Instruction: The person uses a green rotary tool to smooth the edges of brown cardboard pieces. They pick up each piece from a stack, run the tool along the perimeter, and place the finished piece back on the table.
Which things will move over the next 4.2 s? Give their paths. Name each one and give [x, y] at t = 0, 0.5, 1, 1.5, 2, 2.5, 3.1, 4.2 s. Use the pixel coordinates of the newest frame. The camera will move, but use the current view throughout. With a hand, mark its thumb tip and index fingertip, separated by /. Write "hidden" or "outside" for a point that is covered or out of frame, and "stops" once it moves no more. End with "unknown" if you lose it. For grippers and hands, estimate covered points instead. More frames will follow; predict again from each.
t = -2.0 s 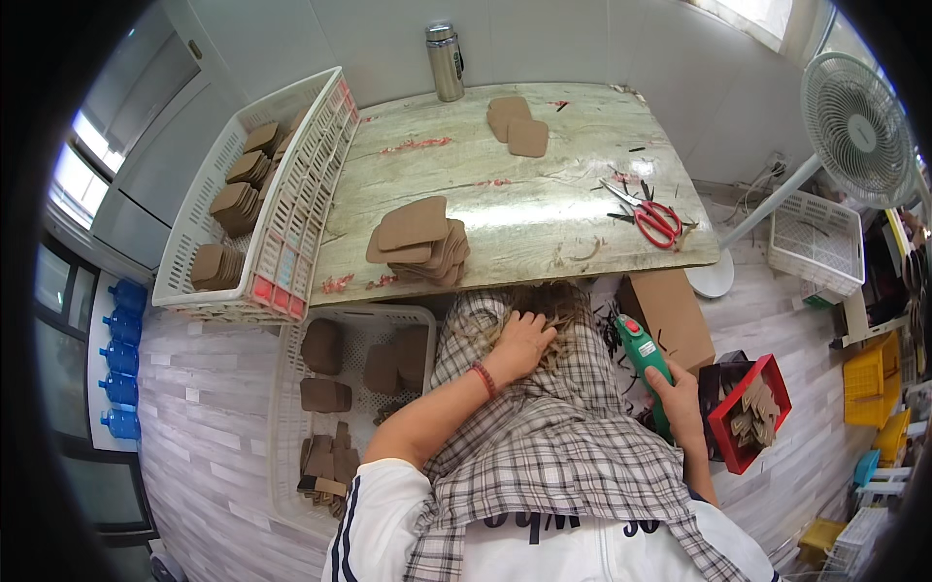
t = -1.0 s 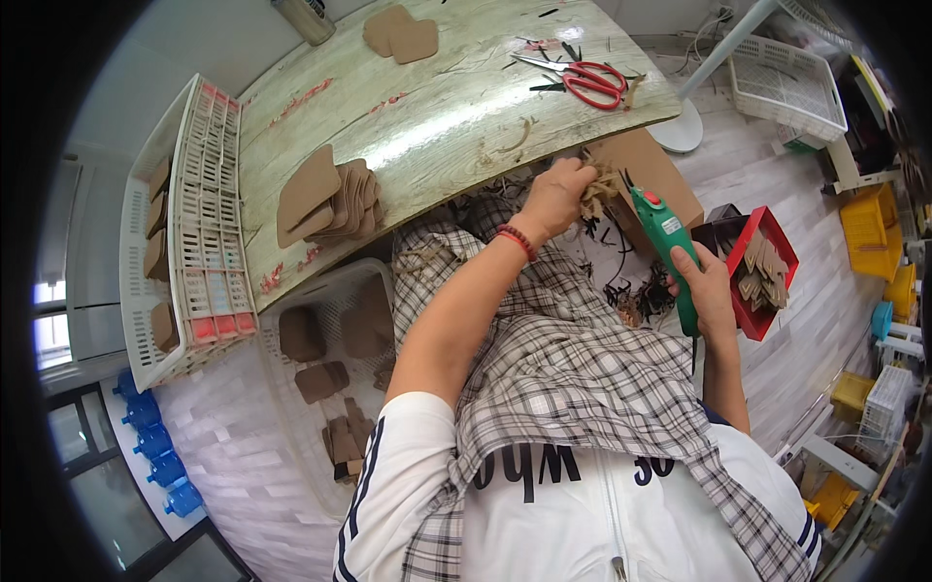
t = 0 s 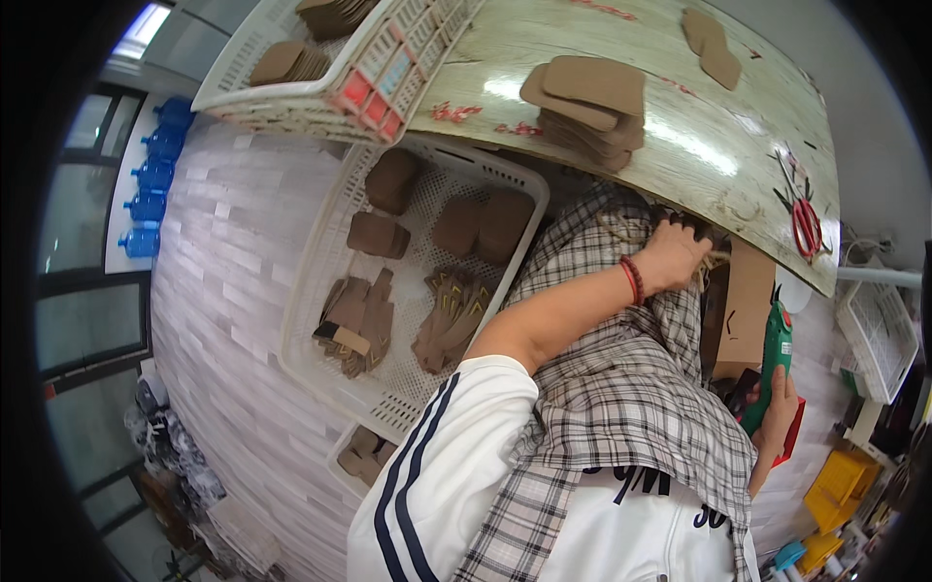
green rotary tool: [776, 356] [768, 330] [777, 315] [779, 309] [780, 309] [772, 318] [761, 335] [764, 347]
thick stack of cardboard pieces: [392, 179] [392, 179] [393, 176] [392, 179] [392, 181] [404, 174] [551, 264] [738, 163]
left hand: [687, 272]/[701, 247] [411, 202]/[414, 198] [394, 185]/[408, 175] [388, 182]/[395, 171] [386, 178]/[391, 168] [390, 177]/[396, 172] [520, 259]/[519, 235] [711, 134]/[740, 97]
right hand: [781, 366]/[768, 368] [777, 347]/[764, 359] [788, 332]/[777, 354] [791, 324]/[781, 345] [790, 321]/[781, 342] [782, 332]/[771, 350] [762, 349]/[755, 348] [760, 366]/[758, 358]

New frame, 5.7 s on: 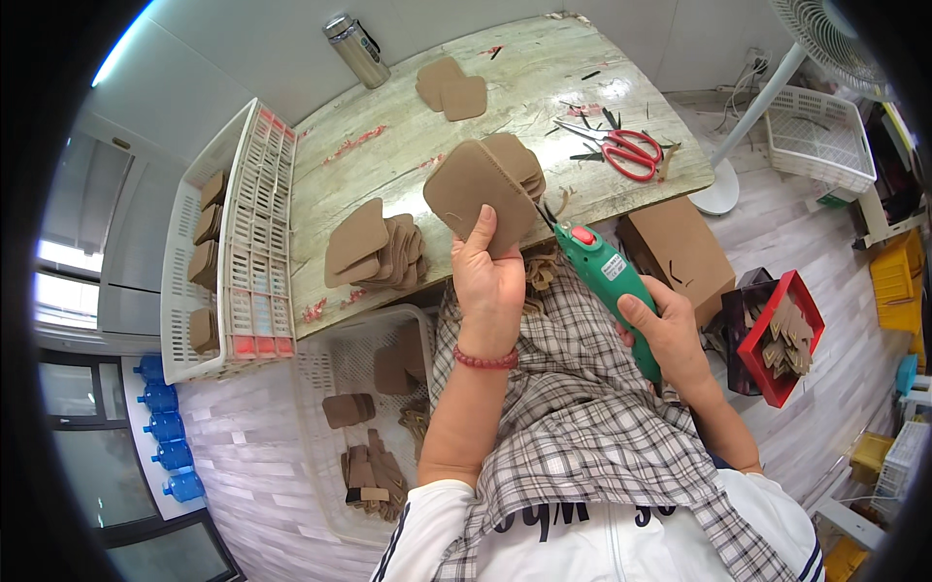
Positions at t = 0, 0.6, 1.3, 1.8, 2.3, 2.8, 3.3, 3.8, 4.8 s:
green rotary tool: [609, 279] [612, 276] [633, 263] [648, 290] [641, 309] [642, 315] [631, 329] [620, 330] [624, 313]
brown cardboard piece: [479, 196] [500, 206] [542, 231] [534, 254] [550, 285] [528, 297] [523, 313] [537, 336] [364, 245]
left hand: [484, 207]/[467, 192] [508, 219]/[488, 198] [551, 248]/[535, 223] [528, 267]/[523, 229] [542, 299]/[543, 268] [517, 295]/[510, 276] [516, 295]/[514, 282] [538, 324]/[536, 308] [362, 247]/[372, 195]
right hand: [622, 298]/[614, 299] [627, 298]/[617, 300] [645, 281]/[632, 286] [665, 312]/[654, 301] [654, 335]/[650, 314] [660, 333]/[649, 325] [652, 346]/[643, 339] [637, 347]/[630, 342] [638, 328]/[636, 327]

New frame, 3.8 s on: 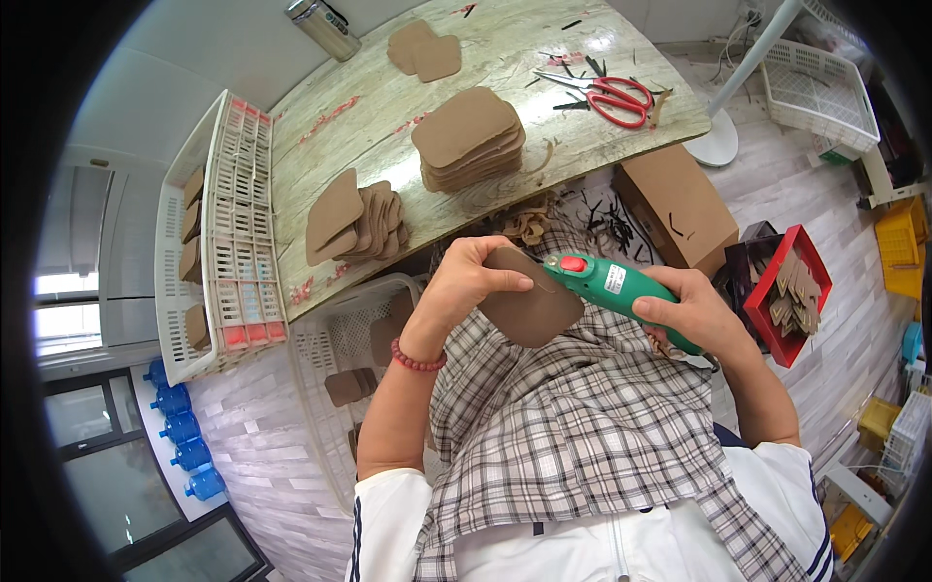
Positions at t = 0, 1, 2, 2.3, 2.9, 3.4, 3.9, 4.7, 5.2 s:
green rotary tool: [616, 288] [620, 269] [586, 280] [579, 275] [569, 277] [541, 253] [418, 167] [405, 178] [424, 203]
uneven stack of cardboard pieces: [355, 220] [355, 220] [353, 234] [336, 186] [349, 197] [351, 206] [353, 200] [351, 212] [337, 202]
brown cardboard piece: [527, 298] [344, 218] hidden hidden hidden hidden hidden hidden hidden
left hand: [528, 285]/[525, 268] [342, 220]/[349, 166] [355, 235]/[348, 193] [355, 214]/[324, 171] [366, 222]/[313, 163] [361, 222]/[322, 175] [369, 226]/[331, 169] [367, 228]/[324, 169] [355, 212]/[316, 166]
right hand: [635, 306]/[628, 301] [636, 286]/[634, 284] [598, 298]/[600, 288] [591, 297]/[593, 283] [579, 298]/[584, 283] [551, 276]/[555, 264] [406, 182]/[429, 164] [391, 184]/[411, 167] [426, 215]/[432, 186]

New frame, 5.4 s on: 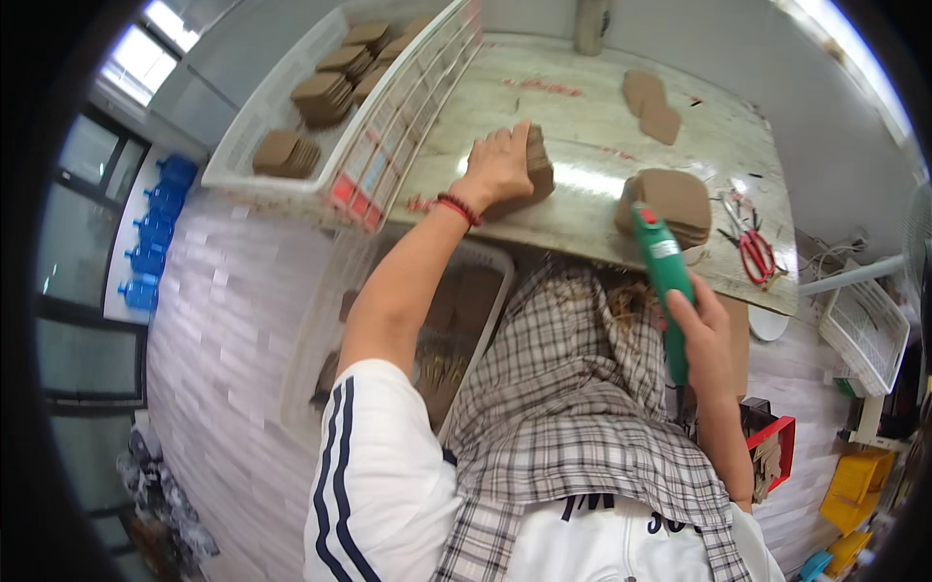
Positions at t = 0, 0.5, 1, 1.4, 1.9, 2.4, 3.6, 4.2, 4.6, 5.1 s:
green rotary tool: [667, 272] [767, 347] [786, 361] [779, 352] [766, 349] [710, 374] [718, 337] [738, 330] [741, 332] [740, 352]
uneven stack of cardboard pieces: [530, 172] [374, 298] [412, 278] [405, 288] [420, 271] stops
brown cardboard piece: hidden hidden hidden hidden hidden [682, 204] [680, 220] [701, 263] [699, 275] [681, 273]
left hand: [529, 187]/[522, 125] [378, 288]/[374, 267] [412, 269]/[407, 253] [407, 279]/[407, 261] [456, 264]/[456, 263] [656, 204]/[657, 165] [671, 233]/[660, 205] [691, 279]/[689, 247] [691, 288]/[689, 258] [668, 285]/[672, 262]
right hand: [676, 295]/[675, 272] [774, 362]/[762, 363] [792, 380]/[783, 378] [783, 372]/[780, 365] [765, 363]/[762, 358] [704, 394]/[717, 378] [720, 362]/[713, 350] [739, 353]/[728, 346] [743, 354]/[730, 348] [744, 373]/[732, 364]

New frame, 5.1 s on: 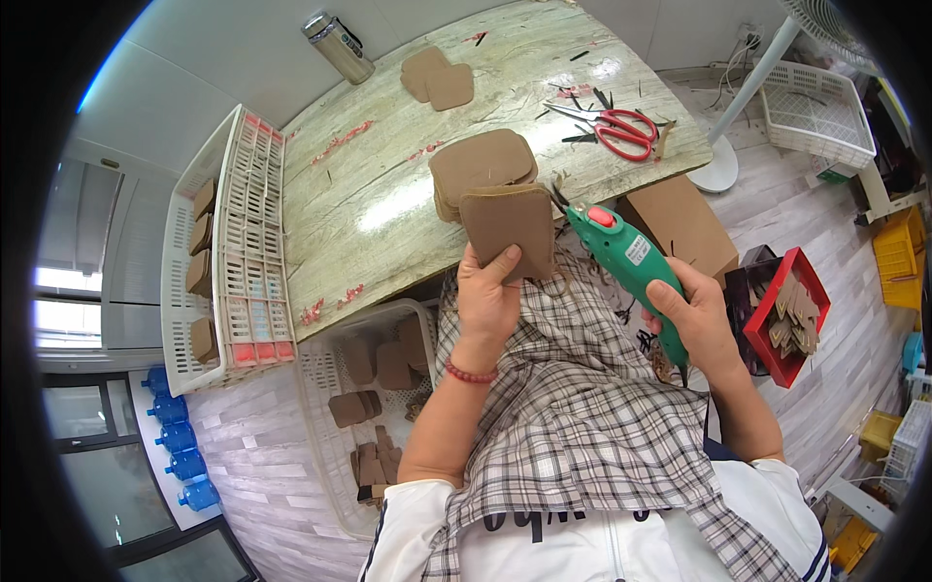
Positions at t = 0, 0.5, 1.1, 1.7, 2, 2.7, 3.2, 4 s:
green rotary tool: [633, 262] [638, 282] [625, 287] [622, 304] [613, 312] [564, 297] [622, 279] [641, 284]
brown cardboard piece: [508, 233] [515, 244] [542, 286] [489, 289] [499, 302] [478, 308] [379, 245] [379, 245]
left hand: [515, 249]/[504, 223] [504, 255]/[505, 224] [528, 296]/[534, 262] [476, 270]/[472, 258] [490, 285]/[489, 272] [463, 290]/[466, 268] [438, 189]/[400, 166] [438, 155]/[430, 131]
right hand: [648, 284]/[637, 277] [659, 308]/[650, 291] [643, 312]/[636, 297] [645, 324]/[634, 312] [635, 335]/[627, 319] [589, 321]/[583, 307] [634, 301]/[630, 293] [653, 309]/[649, 297]

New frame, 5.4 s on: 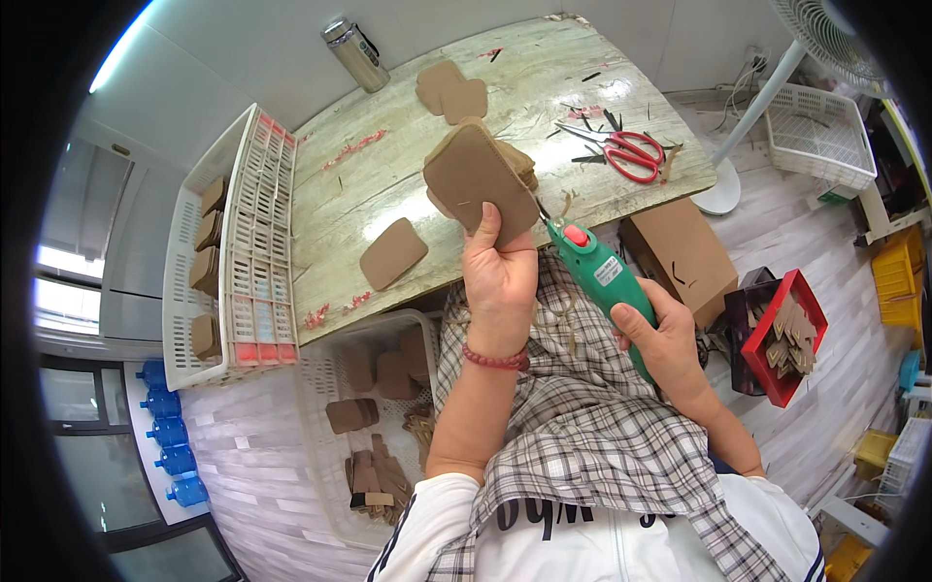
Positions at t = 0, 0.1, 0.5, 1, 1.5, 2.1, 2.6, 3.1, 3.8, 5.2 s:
green rotary tool: [603, 278] [607, 275] [620, 259] [655, 276] [641, 301] [638, 315] [628, 327] [616, 327] [620, 308] [614, 272]
brown cardboard piece: [481, 185] [486, 186] [527, 206] [534, 229] [545, 270] [515, 302] [514, 313] [534, 338] [389, 246] [389, 246]
brown cardboard piece: hidden hidden [469, 176] [469, 176] [469, 176] [469, 176] [469, 176] [469, 176] [469, 176] [505, 196]
left hand: [483, 206]/[475, 185] [490, 209]/[481, 187] [536, 225]/[521, 199] [529, 249]/[520, 223] [527, 283]/[528, 257] [500, 291]/[496, 275] [504, 292]/[504, 278] [531, 321]/[532, 305] [383, 228]/[351, 210] [512, 212]/[497, 189]
right hand: [614, 309]/[611, 288] [616, 306]/[613, 286] [629, 285]/[624, 271] [668, 302]/[659, 290] [656, 330]/[653, 306] [655, 336]/[647, 330] [649, 347]/[640, 335] [636, 350]/[629, 339] [633, 328]/[628, 322] [625, 298]/[619, 288]

